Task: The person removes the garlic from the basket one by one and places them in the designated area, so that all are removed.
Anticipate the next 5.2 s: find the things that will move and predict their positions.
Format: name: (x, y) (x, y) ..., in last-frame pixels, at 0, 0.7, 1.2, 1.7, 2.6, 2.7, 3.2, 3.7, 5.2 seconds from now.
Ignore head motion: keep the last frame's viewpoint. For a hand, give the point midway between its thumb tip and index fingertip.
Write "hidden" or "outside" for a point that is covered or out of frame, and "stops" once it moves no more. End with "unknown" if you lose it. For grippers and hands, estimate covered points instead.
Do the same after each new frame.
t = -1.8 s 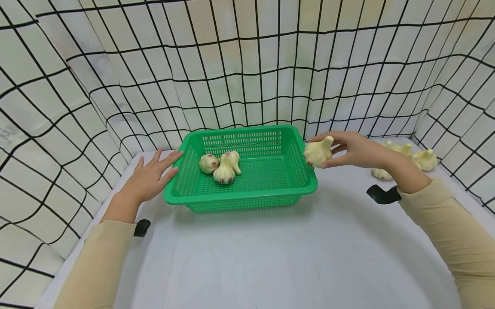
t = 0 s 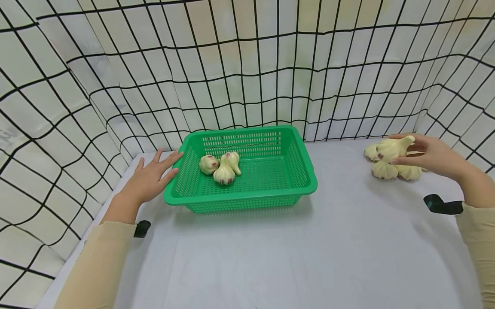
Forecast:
garlic bulb: (393, 149) (420, 149) (436, 153) (442, 162) (440, 173) (440, 174) (437, 175) (437, 175) (442, 178)
right hand: (378, 149) (408, 147) (430, 148) (432, 158) unknown

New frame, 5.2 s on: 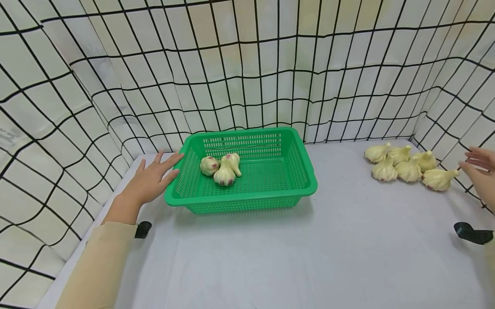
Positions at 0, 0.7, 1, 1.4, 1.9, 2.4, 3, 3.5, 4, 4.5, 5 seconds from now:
right hand: (456, 153) (402, 137) (374, 131) (345, 126) (314, 122) (281, 122) (257, 117) (235, 131) (225, 146) (221, 158) (222, 161)

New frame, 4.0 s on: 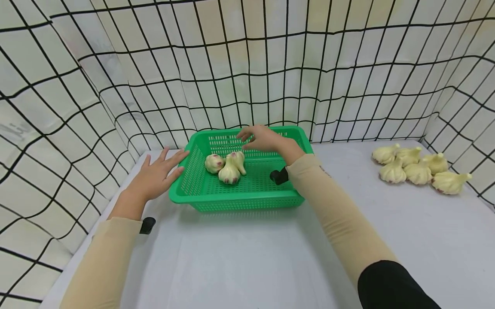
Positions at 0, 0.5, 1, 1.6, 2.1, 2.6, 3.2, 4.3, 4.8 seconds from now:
garlic bulb: (237, 160) (237, 160) (237, 160) (241, 160) (249, 162) (250, 159) (252, 156) (262, 155) (270, 149)
right hand: (231, 144) (226, 155) (227, 159) (232, 160) (238, 160) (240, 158) (242, 156) (254, 155) (262, 150)

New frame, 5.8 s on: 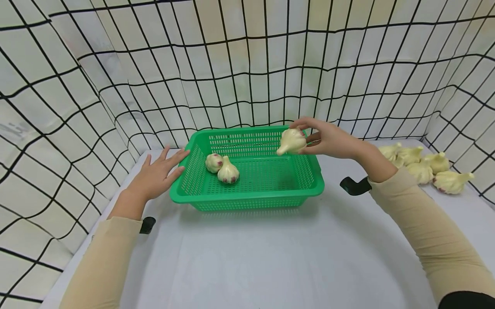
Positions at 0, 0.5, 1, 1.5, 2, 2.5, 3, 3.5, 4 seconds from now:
garlic bulb: (292, 141) (309, 143) (329, 147) (346, 153) (356, 156) (367, 162) (375, 179) (387, 187) (398, 194)
right hand: (285, 141) (301, 143) (321, 145) (335, 153) (347, 157) (354, 163) (365, 177) (377, 186) (388, 192)

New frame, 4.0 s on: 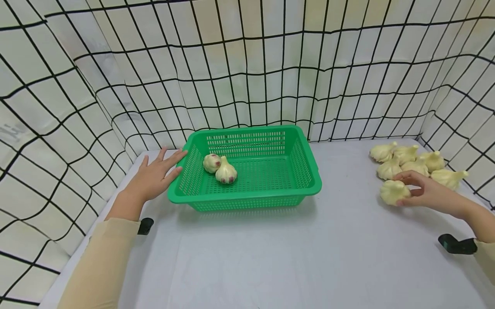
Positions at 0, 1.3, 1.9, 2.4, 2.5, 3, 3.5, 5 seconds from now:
right hand: (384, 190) (391, 192) (393, 190) (395, 190) (396, 190) (402, 183) (403, 166) (309, 127)

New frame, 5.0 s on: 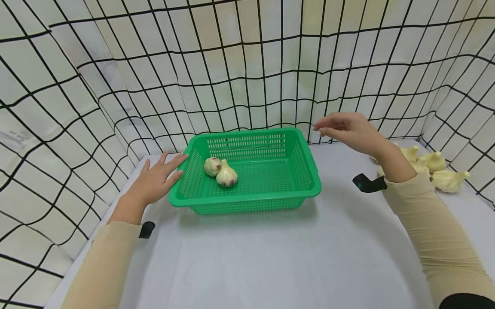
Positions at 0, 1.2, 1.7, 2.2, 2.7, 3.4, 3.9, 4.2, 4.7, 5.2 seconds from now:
garlic bulb: (227, 176) (227, 176) (227, 176) (227, 176) (227, 176) (225, 176) (224, 178) (224, 178) (229, 169) (233, 161)
right hand: (308, 129) (241, 136) (231, 145) (222, 155) (216, 167) (214, 173) (213, 176) (213, 176) (219, 168) (226, 161)

